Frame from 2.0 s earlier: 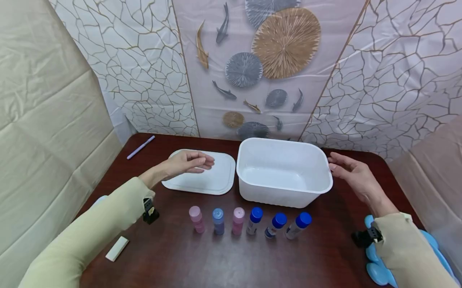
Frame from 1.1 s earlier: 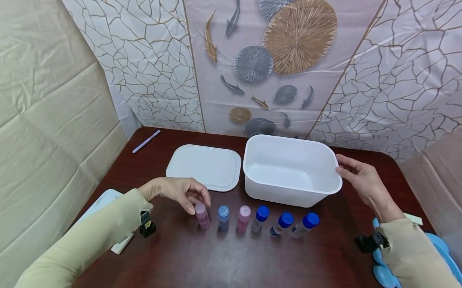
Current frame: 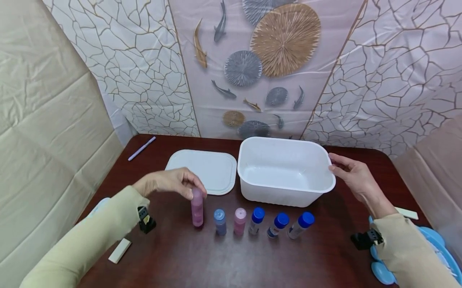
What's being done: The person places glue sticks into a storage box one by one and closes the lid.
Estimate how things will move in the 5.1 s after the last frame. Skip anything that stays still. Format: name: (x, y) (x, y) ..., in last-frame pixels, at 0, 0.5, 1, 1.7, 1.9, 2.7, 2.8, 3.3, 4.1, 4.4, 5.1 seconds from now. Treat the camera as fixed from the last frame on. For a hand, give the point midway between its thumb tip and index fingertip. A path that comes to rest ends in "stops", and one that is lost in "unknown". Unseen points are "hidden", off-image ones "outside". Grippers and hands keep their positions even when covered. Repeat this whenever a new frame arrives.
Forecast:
pink glue stick: (197, 207) (236, 145) (286, 141) (300, 157) (299, 160) (300, 168) stops
left hand: (205, 195) (244, 127) (295, 124) (312, 145) (311, 148) (312, 158) (312, 158) (311, 154) (252, 181) (230, 204) (226, 220)

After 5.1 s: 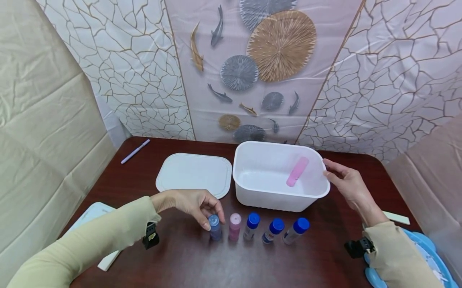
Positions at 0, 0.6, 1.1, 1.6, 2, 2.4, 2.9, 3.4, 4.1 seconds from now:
light blue glue stick: (215, 228) (223, 186) (291, 160) (303, 181) (301, 183) stops
left hand: (221, 225) (237, 169) (301, 145) (317, 173) (314, 177) (315, 180) (316, 171) (261, 191) (242, 216)

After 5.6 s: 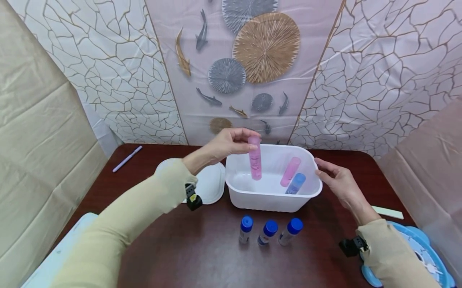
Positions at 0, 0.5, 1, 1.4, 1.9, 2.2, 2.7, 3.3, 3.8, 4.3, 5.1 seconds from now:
pink glue stick: (255, 158) (270, 170) (273, 170) stops
clear glue stick with blue cap: (245, 230) (245, 230) (245, 230) (245, 230) (245, 230) (245, 230) (245, 230) (246, 230) (258, 188) (270, 174) (273, 183)
left hand: (261, 143) (279, 159) (282, 161) (282, 161) (279, 155) (264, 190) (254, 221) (255, 226) (267, 170) (278, 164) (283, 180)

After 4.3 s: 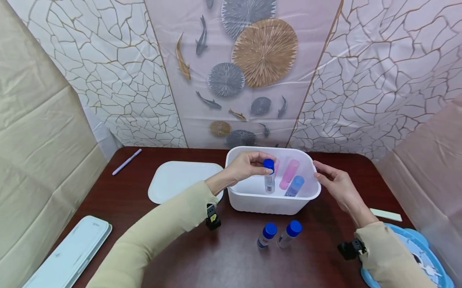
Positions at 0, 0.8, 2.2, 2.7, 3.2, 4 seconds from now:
clear glue stick with blue cap: (269, 176) (272, 185) stops
clear glue stick with blue cap: (267, 235) (267, 235) (267, 235) (268, 235) (263, 220) (251, 169)
left hand: (277, 166) (282, 182) (279, 220) (278, 231) (275, 202) (260, 158)

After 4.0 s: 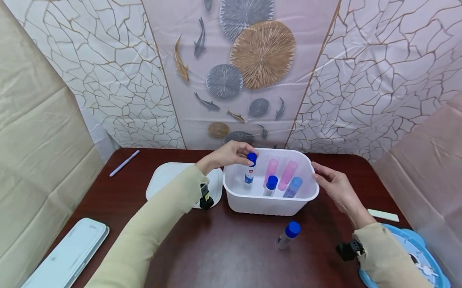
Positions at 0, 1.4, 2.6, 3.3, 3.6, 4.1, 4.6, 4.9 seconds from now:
clear glue stick with blue cap: (289, 234) (289, 234) (290, 235) (257, 169) (250, 176) (248, 181) (248, 184) (249, 184)
left hand: (258, 159) (264, 156) (301, 231) (266, 156) (257, 166) (257, 176) (256, 181) (257, 180)

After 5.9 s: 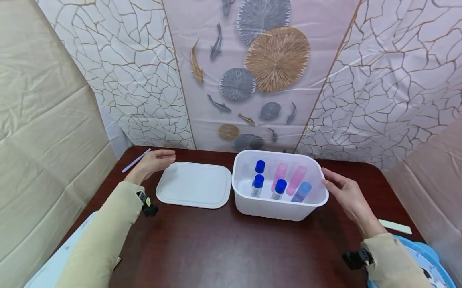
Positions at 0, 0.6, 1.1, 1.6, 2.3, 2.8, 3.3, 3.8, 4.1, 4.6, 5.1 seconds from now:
white plastic box lid: (194, 185) (194, 185) (192, 184) (186, 173) (189, 161) (197, 161) (223, 149) (259, 133) (270, 142) (277, 160) (282, 173)
left hand: (180, 156) (166, 174) (167, 178) (159, 171) (161, 158) (169, 154) (182, 143) (208, 132) (220, 135) (235, 157) (242, 170)
right hand: (326, 173) (330, 173) (340, 164) (277, 160) (238, 159) (244, 161) (276, 152) (314, 143) (324, 144) (327, 162) (329, 175)

